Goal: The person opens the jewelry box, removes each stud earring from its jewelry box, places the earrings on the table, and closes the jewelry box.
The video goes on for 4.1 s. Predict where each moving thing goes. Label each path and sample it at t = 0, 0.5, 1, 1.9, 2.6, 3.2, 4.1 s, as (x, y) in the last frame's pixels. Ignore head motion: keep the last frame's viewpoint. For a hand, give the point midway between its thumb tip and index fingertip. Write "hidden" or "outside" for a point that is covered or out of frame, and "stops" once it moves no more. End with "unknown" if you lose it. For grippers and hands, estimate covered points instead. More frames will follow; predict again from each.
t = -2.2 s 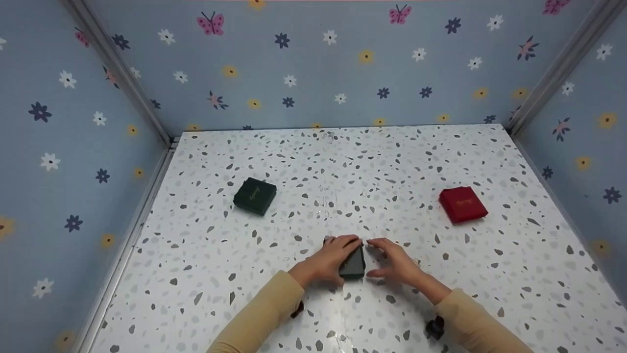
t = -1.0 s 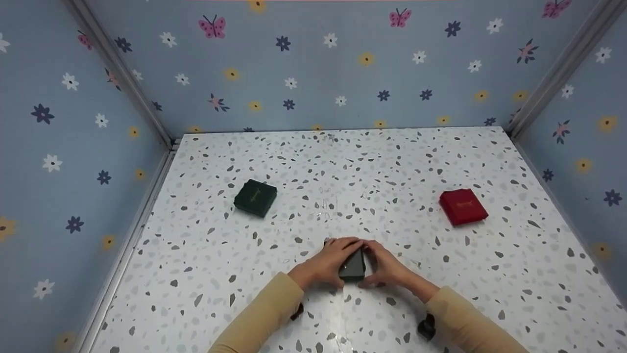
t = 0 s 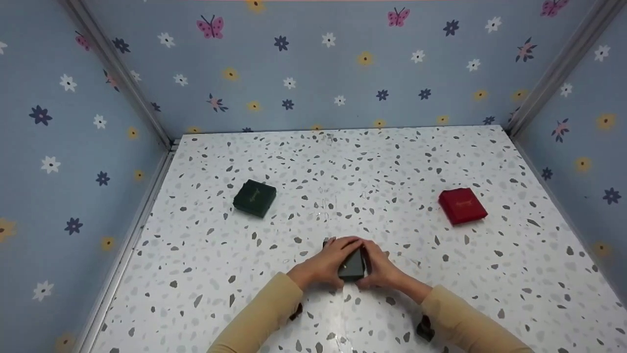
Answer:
dark gray jewelry box lid with gold lettering: (347, 257) (347, 257) (348, 257) (345, 257) (334, 254) (314, 252) (301, 257)

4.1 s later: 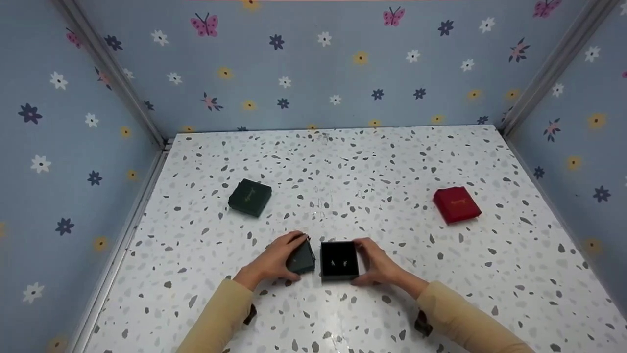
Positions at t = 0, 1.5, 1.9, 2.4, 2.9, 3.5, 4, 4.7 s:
left hand: (297, 251) (303, 245) (304, 241) (307, 238) (315, 238) (323, 241) (329, 246) (329, 251)

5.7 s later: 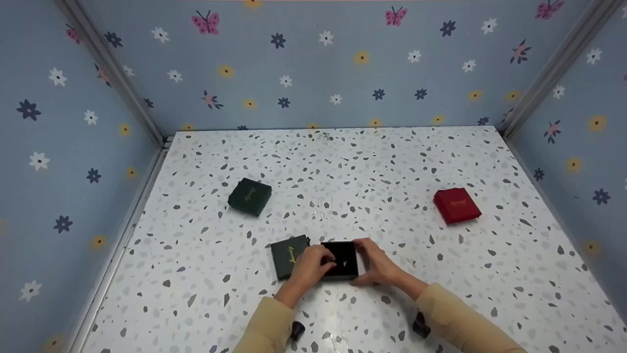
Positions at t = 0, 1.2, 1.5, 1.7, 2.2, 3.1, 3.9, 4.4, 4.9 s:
small stud earring: (334, 263) (334, 263) (334, 263) (335, 262) (334, 251) (330, 227) (327, 214) (328, 207) (327, 206)
left hand: (329, 257) (328, 257) (328, 256) (328, 254) (327, 243) (324, 221) (321, 209) (321, 204) (320, 202)

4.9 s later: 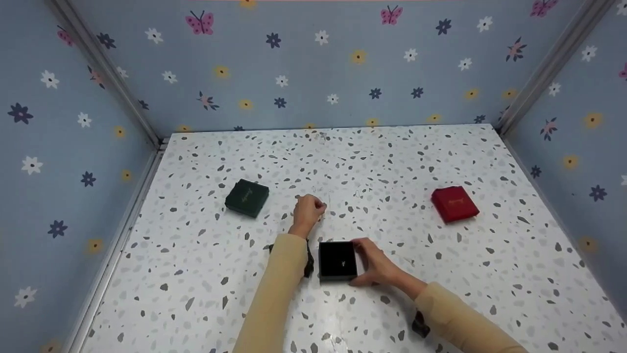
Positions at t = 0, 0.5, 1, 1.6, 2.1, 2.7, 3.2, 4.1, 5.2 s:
left hand: (318, 202) (317, 202) (318, 201) (319, 197) (318, 194) (324, 203) (329, 212) (331, 232) (334, 250)

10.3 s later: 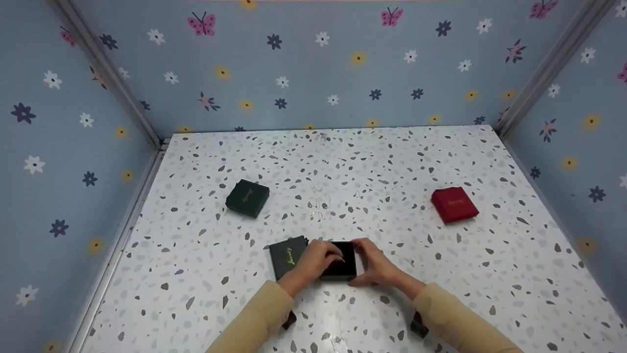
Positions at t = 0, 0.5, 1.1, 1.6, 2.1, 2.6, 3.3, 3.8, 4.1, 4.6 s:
small stud earring: (344, 261) (342, 248) (335, 230) (330, 223) (328, 220) (328, 219) (328, 219) (328, 219) (328, 219) hidden
left hand: (336, 252) (333, 239) (329, 224) (323, 217) (321, 214) stops

